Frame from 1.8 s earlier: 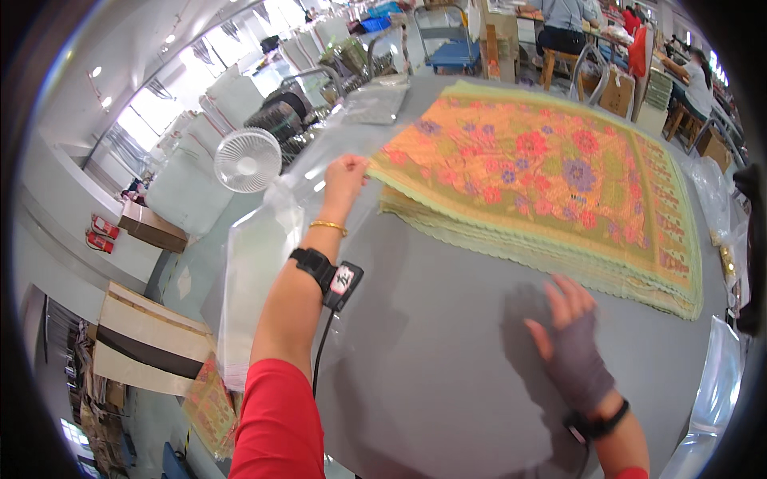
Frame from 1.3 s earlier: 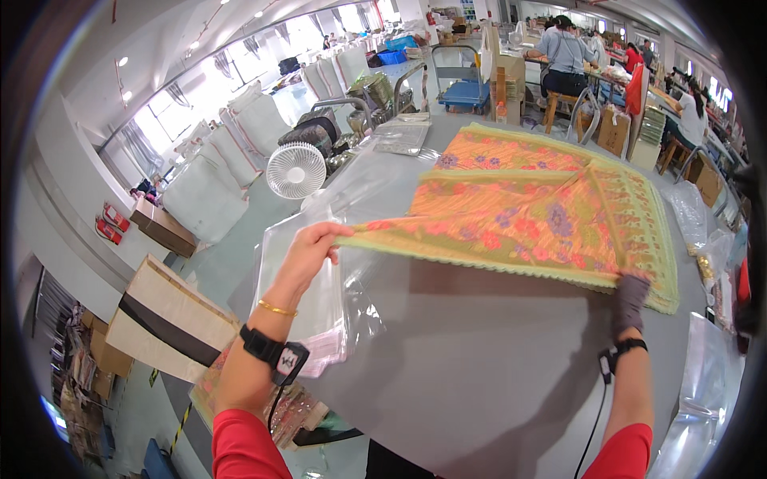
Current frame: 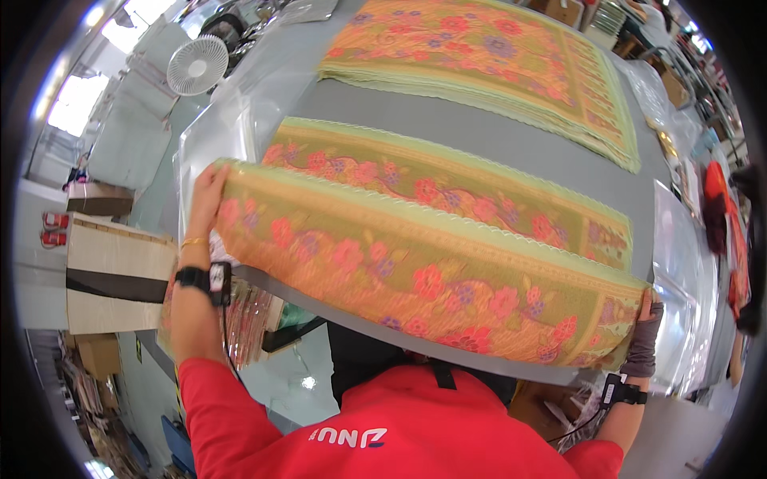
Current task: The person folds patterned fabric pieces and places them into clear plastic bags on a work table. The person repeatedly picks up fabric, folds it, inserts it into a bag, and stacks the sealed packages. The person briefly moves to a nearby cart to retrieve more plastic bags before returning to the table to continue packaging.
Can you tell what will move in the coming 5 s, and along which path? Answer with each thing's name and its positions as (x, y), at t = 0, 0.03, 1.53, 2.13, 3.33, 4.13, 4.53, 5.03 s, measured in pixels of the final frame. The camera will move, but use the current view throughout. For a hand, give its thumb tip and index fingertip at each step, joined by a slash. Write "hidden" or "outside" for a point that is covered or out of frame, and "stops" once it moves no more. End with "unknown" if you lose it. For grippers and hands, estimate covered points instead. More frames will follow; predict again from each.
orange and green floral fabric: (419, 269) (419, 264) (333, 223) (400, 232) (348, 226) (403, 324) (446, 272) (447, 263)
left hand: (220, 172)/(226, 172) (232, 163)/(237, 164) (225, 216)/(222, 215) (411, 311)/(419, 299) (244, 254)/(234, 248) (295, 330)/(299, 322) (377, 193)/(373, 176) (383, 298)/(381, 278)
right hand: (646, 302)/(642, 297) (642, 292)/(638, 289) (283, 124)/(279, 117) (474, 153)/(462, 150) (401, 116)/(386, 104) (521, 334)/(521, 327) (548, 239)/(555, 224) (480, 256)/(470, 206)

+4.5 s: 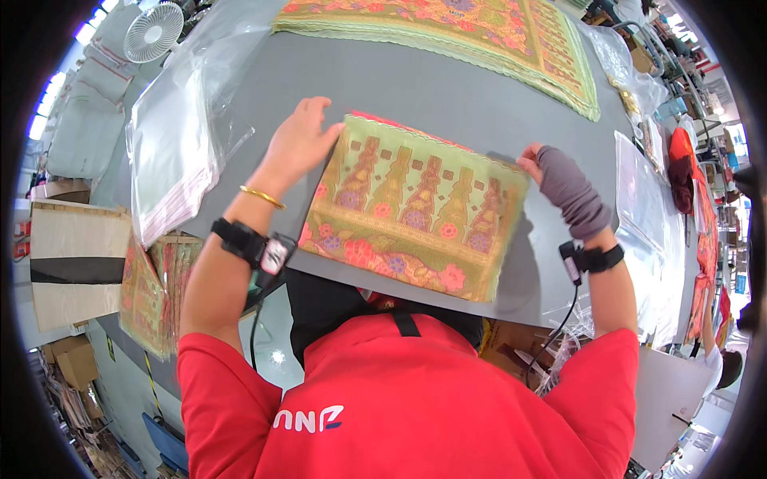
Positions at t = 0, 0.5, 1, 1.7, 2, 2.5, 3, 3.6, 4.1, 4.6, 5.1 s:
orange and green floral fabric: (413, 206) (409, 185) (402, 211) (396, 223) (406, 240) (411, 215) (340, 166) (336, 162) (322, 129) (348, 136) (350, 145)
clear plastic bag: (174, 150) (174, 150) (171, 150) (199, 134) (273, 145) (345, 148) (341, 158) (340, 163) (345, 149) (361, 152) (364, 165)
left hand: (343, 123)/(338, 108) (352, 230)/(349, 209) (212, 187)/(212, 184) (231, 165)/(228, 160) (313, 186)/(313, 159) (410, 320)/(412, 278) (398, 310)/(430, 305) (407, 316)/(437, 308) (357, 237)/(359, 223) (339, 141)/(350, 104) (381, 223)/(402, 185)
right hand: (514, 170)/(520, 156) (449, 181)/(437, 133) (386, 204)/(375, 188) (380, 196)/(373, 185) (388, 229)/(377, 214) (369, 210)/(371, 186) (327, 160)/(336, 120) (327, 166)/(347, 118) (312, 140)/(334, 86) (411, 242)/(442, 184) (411, 298)/(400, 292)

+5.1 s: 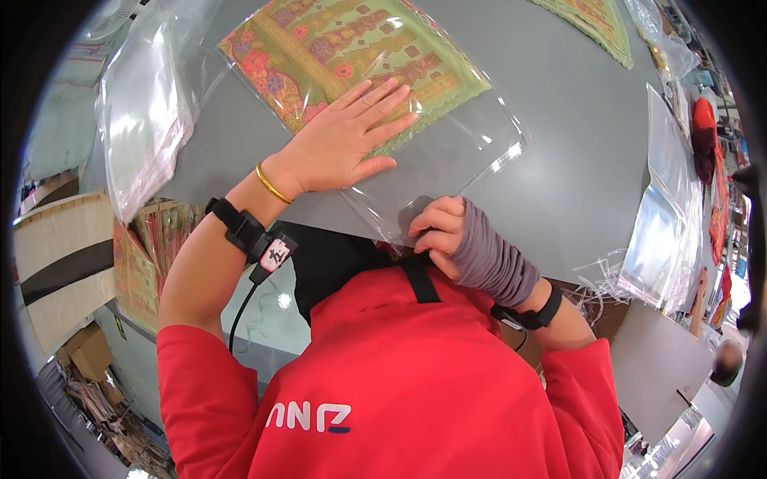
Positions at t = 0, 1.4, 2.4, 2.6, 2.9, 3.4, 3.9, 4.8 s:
orange and green floral fabric: (354, 66) (354, 88) (222, 231) (137, 284) (159, 253) (142, 264) (125, 264) (125, 264)
clear plastic bag: (372, 90) (354, 88) (222, 231) (137, 284) (159, 253) (142, 264) (125, 264) (125, 264)
orange and green floral fabric: (590, 18) (590, 18) (590, 18) (590, 18) (590, 18) (590, 18) (590, 18) outside
left hand: (393, 160)/(418, 115) (308, 194)/(296, 183) (189, 292)/(185, 275) (133, 346)/(132, 337) (136, 307)/(140, 306) (179, 224)/(162, 207) (168, 67)/(167, 59) unknown
right hand: (431, 248)/(419, 242) (481, 128)/(488, 122) (308, 109)/(298, 100) (117, 220)/(114, 210) (170, 225)/(171, 214) (345, 142)/(346, 144) (538, 93)/(532, 100) outside

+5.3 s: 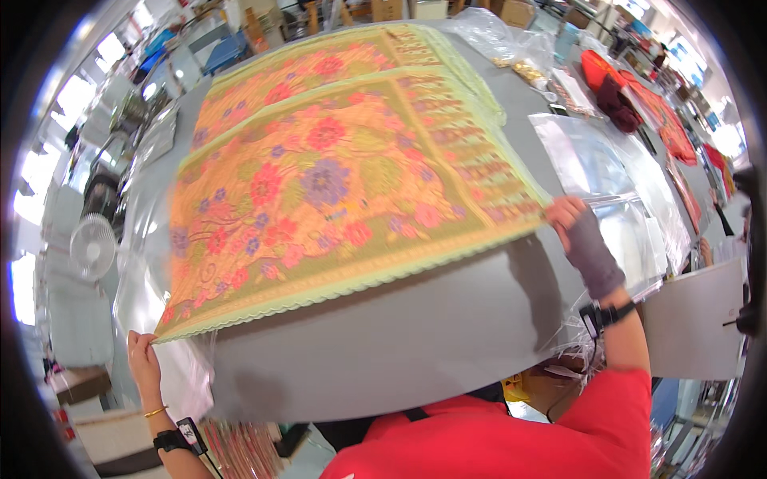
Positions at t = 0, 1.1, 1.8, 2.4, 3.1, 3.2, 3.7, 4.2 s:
orange and green floral fabric: (324, 192) (349, 309) (269, 314) (249, 333) (324, 311) (321, 313) (284, 318) (291, 322)
left hand: (147, 346)/(150, 341) (181, 266)/(181, 263) (209, 354)/(198, 356) (124, 365)/(112, 358) (366, 380)/(350, 368) (305, 373)/(288, 367) (193, 357)/(192, 362) (327, 404)/(318, 389)
right hand: (555, 222)/(553, 220) (565, 199)/(569, 203) (198, 264)/(195, 244) (134, 237)/(131, 236) (359, 199)/(345, 206) (321, 195)/(309, 195) (227, 225)/(219, 218) (351, 247)/(336, 252)

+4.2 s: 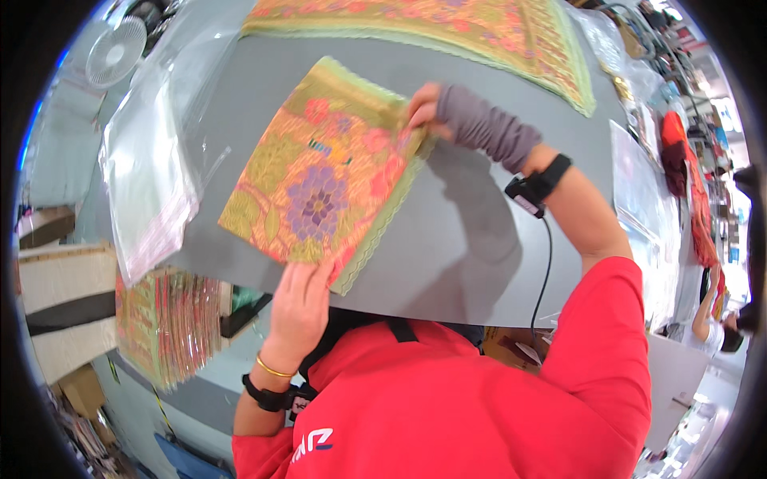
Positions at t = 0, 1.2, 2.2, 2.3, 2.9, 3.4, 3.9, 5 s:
orange and green floral fabric: (326, 174) (401, 207) (420, 231) (422, 233) (447, 246) (459, 245) (471, 254) (321, 151)
clear plastic bag: (150, 180) (150, 180) (128, 164) (124, 167) (141, 169) (208, 125) (342, 165) (317, 171)
left hand: (322, 284)/(324, 261) (327, 204)/(322, 190) (157, 182)/(158, 182) (162, 172)/(163, 172) (195, 166)/(190, 168) (256, 132)/(255, 125) (415, 255)/(413, 240) (407, 331)/(442, 328)
right hand: (424, 128)/(407, 124) (458, 173)/(457, 142) (375, 210)/(360, 199) (376, 210)/(361, 198) (404, 220)/(398, 210) (404, 217)/(397, 205) (393, 254)/(384, 230) (282, 168)/(298, 113)

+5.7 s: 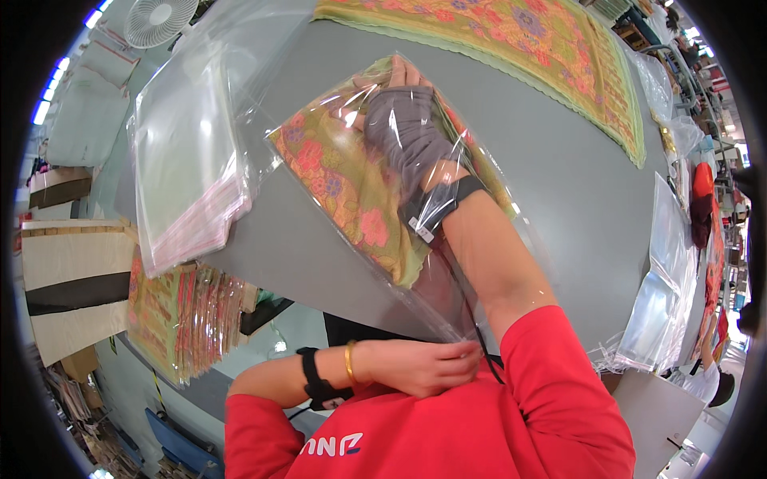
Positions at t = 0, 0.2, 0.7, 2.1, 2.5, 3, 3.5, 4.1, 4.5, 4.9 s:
orange and green floral fabric: (383, 168) (381, 157) (391, 176) (417, 182) (413, 180) (406, 186) (423, 231) (327, 294) (142, 327) (165, 295)
clear plastic bag: (395, 186) (397, 182) (405, 203) (424, 214) (421, 209) (406, 186) (423, 231) (327, 294) (142, 327) (165, 295)
left hand: (448, 374)/(460, 363) (389, 231)/(393, 206) (366, 160)/(363, 111) (400, 292)/(432, 252) (369, 335)/(383, 308) (350, 283)/(343, 273) (327, 306)/(315, 297) (263, 339)/(263, 338) (128, 374)/(133, 374) (142, 343)/(136, 341)
right hand: (337, 121)/(359, 80) (334, 122)/(356, 77) (439, 248)/(468, 187) (623, 367)/(625, 359) (537, 260)/(525, 252) (510, 221)/(513, 214) (521, 263)/(503, 241) (410, 211)/(406, 176) (124, 266)/(127, 248) (429, 192)/(429, 181)

